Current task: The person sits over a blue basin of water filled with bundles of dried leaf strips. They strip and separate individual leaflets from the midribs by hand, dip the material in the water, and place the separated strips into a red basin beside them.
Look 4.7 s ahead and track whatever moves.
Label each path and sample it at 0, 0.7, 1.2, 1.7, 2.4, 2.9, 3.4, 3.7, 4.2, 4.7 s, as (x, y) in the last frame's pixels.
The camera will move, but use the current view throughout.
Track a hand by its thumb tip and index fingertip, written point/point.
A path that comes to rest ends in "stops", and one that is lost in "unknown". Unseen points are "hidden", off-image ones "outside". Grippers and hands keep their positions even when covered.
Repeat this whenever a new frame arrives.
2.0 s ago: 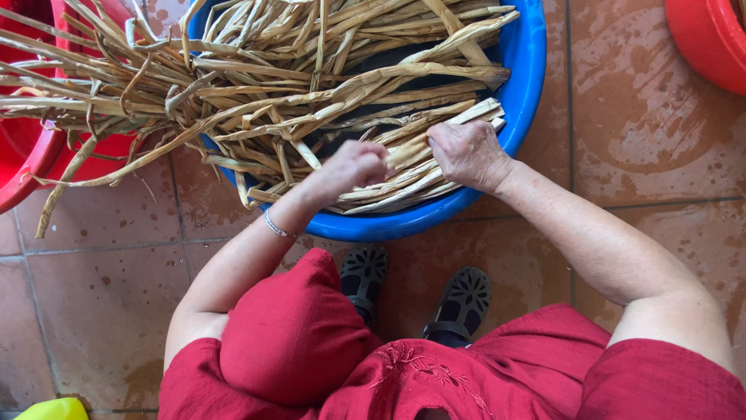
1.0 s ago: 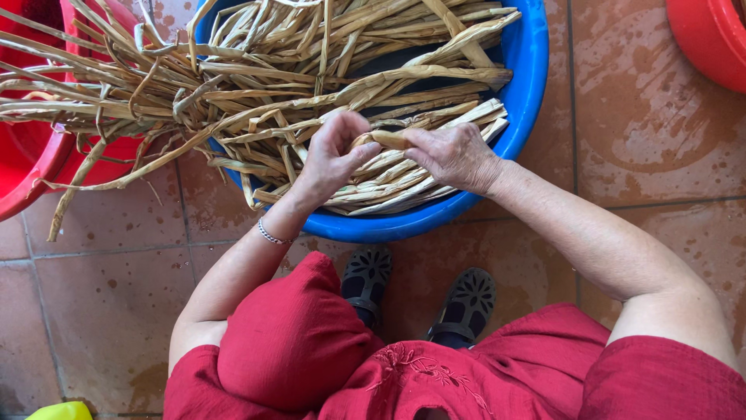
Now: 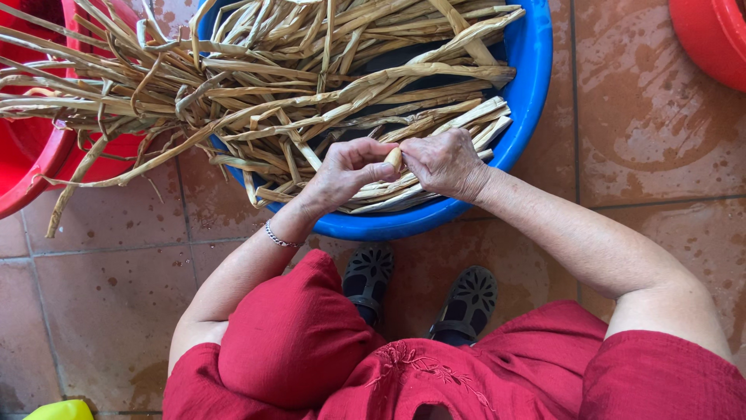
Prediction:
pale dried stalk: (394, 157) (402, 128) hidden hidden hidden hidden hidden hidden hidden hidden
long twisted dried stalk: (356, 93) (356, 93) (375, 91) (374, 150) (373, 105) (383, 130) hidden hidden hidden hidden
thick dried stalk: (451, 16) (451, 16) (451, 16) (451, 16) (451, 16) (451, 16) outside (400, 63) (415, 111) (409, 117)
left hand: (388, 165)/(398, 150) (373, 141)/(376, 132) (367, 132)/(367, 88) (353, 180)/(352, 156) (366, 134)/(362, 115) (374, 146)/(365, 148) (365, 91)/(367, 46) (378, 105)/(380, 70) (369, 113)/(369, 99) (377, 127)/(374, 120)
right hand: (402, 155)/(408, 157) (428, 126)/(433, 132) (440, 108)/(434, 70) (429, 143)/(425, 138) (423, 103)/(424, 95) (414, 124)/(418, 112) (468, 58)/(462, 53) (493, 91)/(480, 73) (448, 129)/(442, 143) (443, 145)/(437, 147)

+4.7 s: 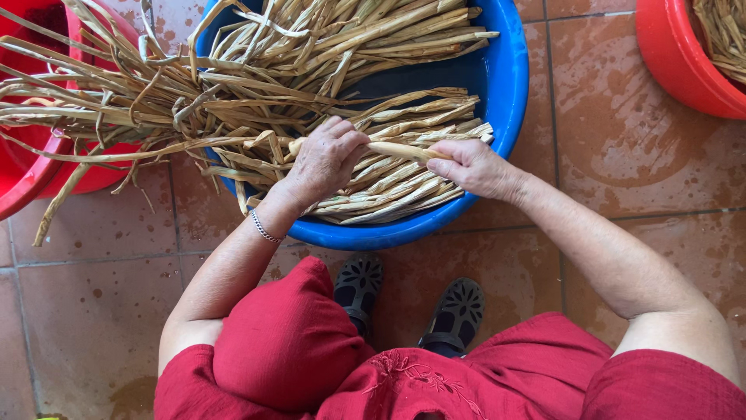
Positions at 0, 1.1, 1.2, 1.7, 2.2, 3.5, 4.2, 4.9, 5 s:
thick dried stalk: (390, 148) (389, 151) (391, 156) (391, 171) (386, 169) (437, 76) (358, 117) hidden hidden
left hand: (368, 149)/(365, 143) (367, 153)/(364, 133) (371, 157)/(371, 147) (381, 178)/(382, 165) (392, 182)/(391, 147) (348, 118)/(347, 113) (244, 143)/(236, 123) (367, 181)/(362, 154) (363, 158)/(360, 155)
right hand: (430, 166)/(425, 168) (415, 165)/(414, 159) (418, 166)/(419, 163) (410, 163)/(409, 159) (400, 156)/(403, 158) (598, 36)/(594, 37) (404, 135)/(403, 87) (413, 166)/(396, 149) (409, 167)/(406, 156)

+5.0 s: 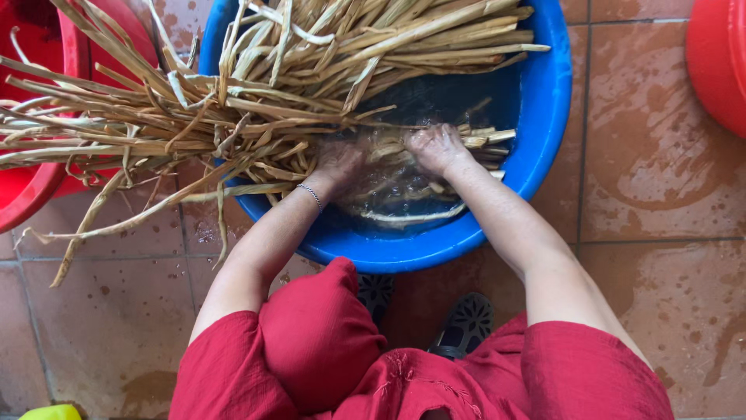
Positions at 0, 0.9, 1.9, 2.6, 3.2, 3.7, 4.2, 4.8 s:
large bundle of dried stalks: (286, 146) (274, 148) (304, 120) (360, 193) stops
small bunch of dried stalks: hidden hidden hidden (434, 100) outside (588, 89) (607, 169) (540, 142)
left hand: (369, 144)/(367, 140) (365, 181)/(367, 139) (370, 155)/(362, 90) (395, 44)/(396, 52) outside/(547, 14) (535, 126)/(521, 126) (402, 206)/(394, 201) (446, 43)/(449, 49)
right hand: (417, 156)/(415, 143) (439, 155)/(403, 121) (507, 110)/(500, 71) (453, 80)/(447, 67) outside outside outside outside

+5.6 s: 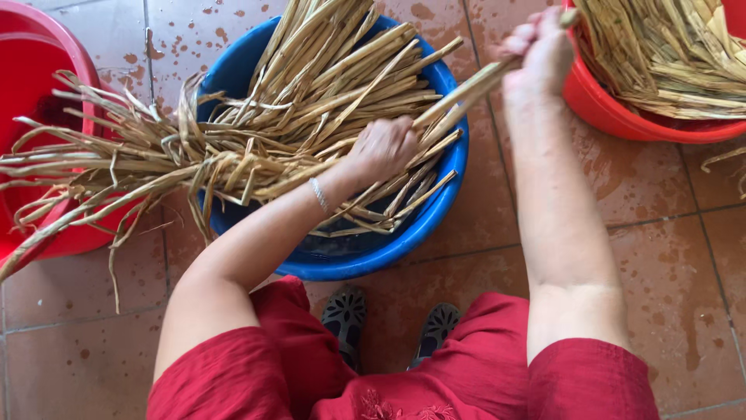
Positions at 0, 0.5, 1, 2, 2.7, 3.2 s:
small bunch of dried stalks: (460, 99) (527, 169) (508, 169) (462, 169) (434, 152) (496, 143)
left hand: (414, 134)/(405, 138) (344, 222)/(338, 219) (350, 188)/(348, 189) (447, 80)/(449, 82) (457, 90)/(451, 102) (367, 187)/(363, 186)
right hand: (557, 6)/(535, 21) (716, 68)/(692, 76) unknown

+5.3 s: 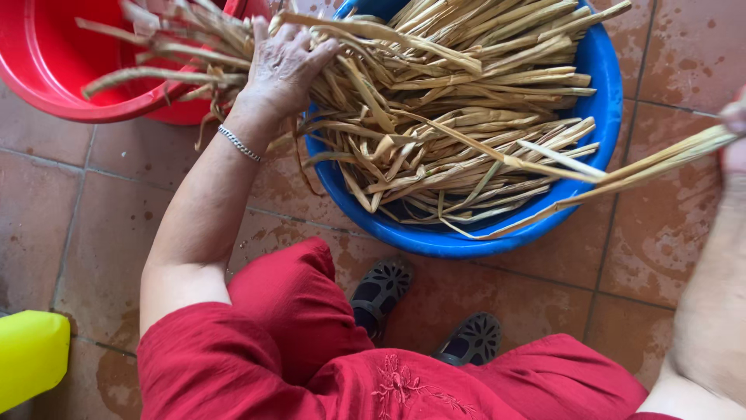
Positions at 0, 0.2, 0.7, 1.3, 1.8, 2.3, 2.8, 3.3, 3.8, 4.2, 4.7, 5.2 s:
large bundle of dried stalks: (350, 105) (361, 100) (361, 92) (362, 119) (381, 115) stops
small bunch of dried stalks: (606, 183) (577, 193) (567, 160) (611, 183) (599, 181) (634, 214) (650, 218) (633, 207) (613, 194) (594, 181) (575, 156) (604, 143)
left hand: (306, 86)/(336, 44) (332, 60)/(358, 33) (337, 64)/(359, 34) (401, 85)/(389, 49) (512, 135)/(500, 134) (468, 151)/(463, 153) (413, 175)/(406, 172) (466, 142)/(455, 139) (467, 140)/(464, 130) (610, 67)/(616, 68) (626, 83)/(607, 113) (589, 94)/(564, 119)
right hand: (736, 62)/(737, 72) (561, 94)/(560, 102) (513, 66)/(515, 66) (546, 113)/(556, 110) (570, 132)/(582, 128) (615, 152)/(621, 146) (727, 132)/(721, 136) unknown

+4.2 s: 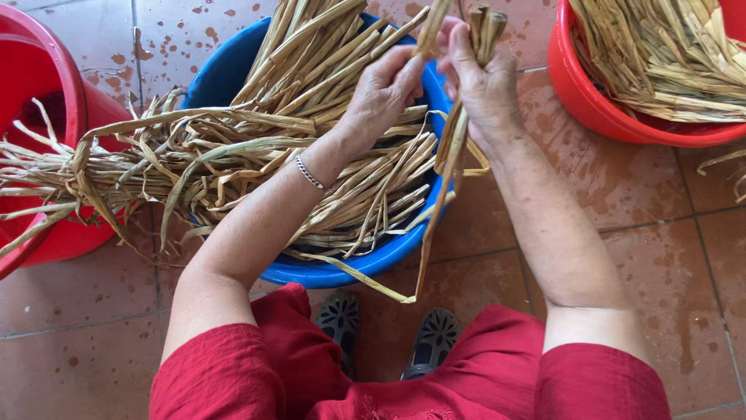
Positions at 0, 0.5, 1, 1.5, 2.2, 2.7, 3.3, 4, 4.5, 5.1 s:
small bunch of dried stalks: (449, 157) (433, 141) (449, 123) (438, 157) (453, 170) (446, 176) (445, 180) (444, 184) (420, 142) (449, 120)
left hand: (419, 65)/(426, 64) (436, 73)/(436, 99) (416, 90)/(411, 116) (357, 103)/(371, 80) (355, 99)/(355, 94) (354, 108)/(347, 97) (368, 132)/(368, 125) (369, 128)/(368, 125) (364, 124)/(363, 115) (368, 144)/(374, 119)
right hand: (458, 33)/(440, 28) (466, 22)/(447, 36) outside/(491, 14) (432, 80)/(426, 55) (409, 111)/(407, 120) (401, 118)/(399, 125) (390, 126)/(390, 124) (377, 120)/(384, 121) (429, 47)/(415, 41) (497, 3)/(475, 5)

